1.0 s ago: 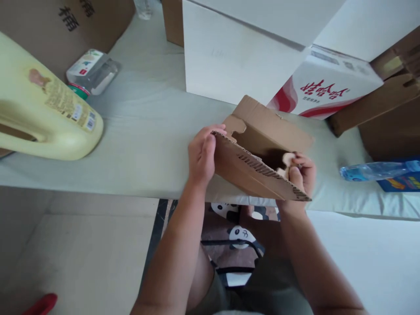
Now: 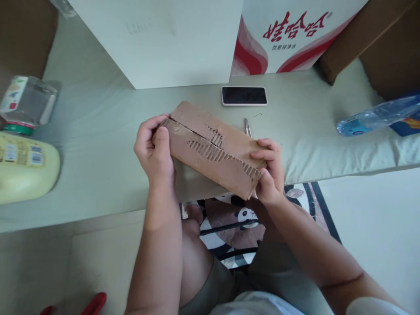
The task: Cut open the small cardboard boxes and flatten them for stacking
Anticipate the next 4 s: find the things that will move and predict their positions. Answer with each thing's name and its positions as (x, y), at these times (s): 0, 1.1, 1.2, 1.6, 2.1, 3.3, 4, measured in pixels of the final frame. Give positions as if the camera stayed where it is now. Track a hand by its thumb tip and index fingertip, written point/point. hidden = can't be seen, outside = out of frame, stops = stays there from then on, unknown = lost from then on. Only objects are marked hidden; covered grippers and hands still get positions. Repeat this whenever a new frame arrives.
small cardboard box with torn tape: (211, 153) (218, 153) (217, 150) (195, 142) (227, 109) (216, 143) (205, 161)
white utility knife: (248, 129) (248, 129) (248, 129) (248, 129) (248, 129) (248, 129) (249, 140)
left hand: (162, 125)/(164, 120) (168, 133)/(174, 122) (160, 134)/(166, 122) (129, 133)/(133, 121) (172, 134)/(171, 141) (182, 130)/(184, 139) (168, 132)/(165, 130)
right hand: (260, 171)/(248, 159) (272, 169)/(264, 147) (270, 164)/(263, 142) (257, 161)/(232, 158) (266, 163)/(249, 144) (255, 179)/(241, 153) (244, 156)/(243, 145)

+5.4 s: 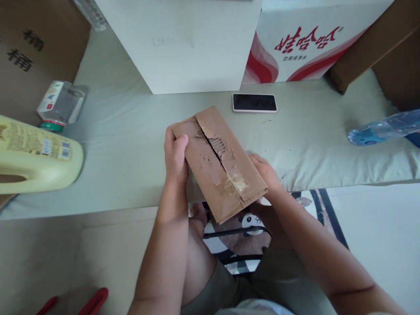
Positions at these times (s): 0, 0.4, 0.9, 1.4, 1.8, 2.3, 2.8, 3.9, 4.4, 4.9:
white utility knife: hidden (258, 147) (269, 157) (265, 152) (288, 157) (307, 205) (298, 199) (296, 207) (294, 218) (288, 227)
right hand: (241, 169)/(236, 165) (260, 153)/(259, 144) (269, 153)/(269, 148) (263, 154)/(267, 146) (268, 150)/(276, 149) (326, 211)/(288, 201) (312, 201)/(276, 194) (291, 207)/(261, 192) (287, 220)/(259, 196) (288, 240)/(256, 200)

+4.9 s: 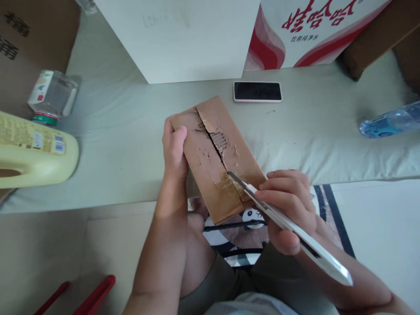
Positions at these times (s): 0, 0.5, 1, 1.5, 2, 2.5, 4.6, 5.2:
white utility knife: (290, 227) (279, 235) (284, 231) (289, 234) (288, 232) (293, 226) (305, 222) (326, 245)
left hand: (182, 126)/(184, 123) (182, 126)/(184, 124) (184, 126)/(185, 125) (185, 125)/(186, 125) (185, 127)/(187, 124) (185, 127)/(187, 124) (186, 126)/(190, 124) (197, 120)/(195, 125)
right hand: (290, 243)/(255, 198) (263, 240)/(247, 207) (273, 234)/(253, 205) (279, 242)/(254, 210) (264, 228)/(251, 208) (267, 222)/(251, 205) (285, 216)/(259, 215) (293, 223)/(257, 213)

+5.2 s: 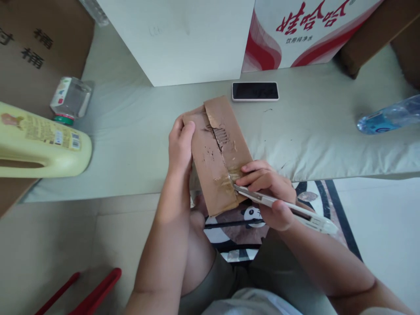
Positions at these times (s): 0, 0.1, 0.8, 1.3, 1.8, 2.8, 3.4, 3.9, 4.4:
small cardboard box with torn tape: (220, 156) (220, 155) (227, 152) (235, 146) (220, 147) (225, 146) (231, 144) (240, 143) (236, 141)
white utility knife: (286, 208) hidden hidden hidden (302, 188) (302, 162) (318, 159) stops
left hand: (194, 117)/(193, 122) (194, 119)/(194, 120) (226, 181)/(209, 141) (245, 196)/(210, 141) (213, 187)/(196, 169) (203, 185)/(197, 195) (210, 185)/(214, 193) (204, 184)/(210, 196) (210, 191)/(201, 167)
right hand: (275, 204)/(247, 199) (273, 204)/(247, 198) (282, 201)/(255, 194) (360, 180)/(312, 171) (264, 168)/(257, 152) (282, 161)/(279, 135) (265, 176)/(258, 161) (259, 185)/(260, 177) (260, 183)/(266, 182)

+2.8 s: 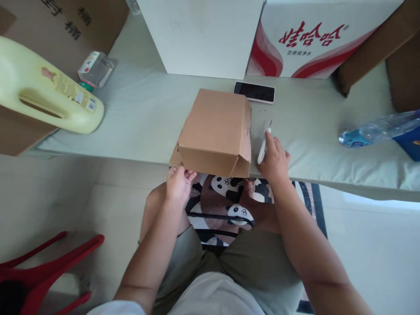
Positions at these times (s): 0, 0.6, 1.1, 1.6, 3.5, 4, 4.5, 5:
small cardboard box with torn tape: (213, 131) (220, 132) (226, 131) (221, 127) stops
white utility knife: (264, 145) (266, 136) stops
left hand: (188, 160)/(182, 169) (195, 164)/(197, 171) (189, 161)/(193, 172) (189, 160)/(190, 145) (168, 195)/(172, 198) (171, 195)/(173, 195) (167, 201)/(170, 204) (167, 207)/(169, 213)
right hand: (263, 157)/(265, 134) (244, 165)/(242, 153) (236, 169)/(239, 165) (236, 168)/(243, 169) (241, 166)/(250, 165) (239, 166)/(244, 165) (236, 167)/(238, 170) (237, 167)/(242, 169)

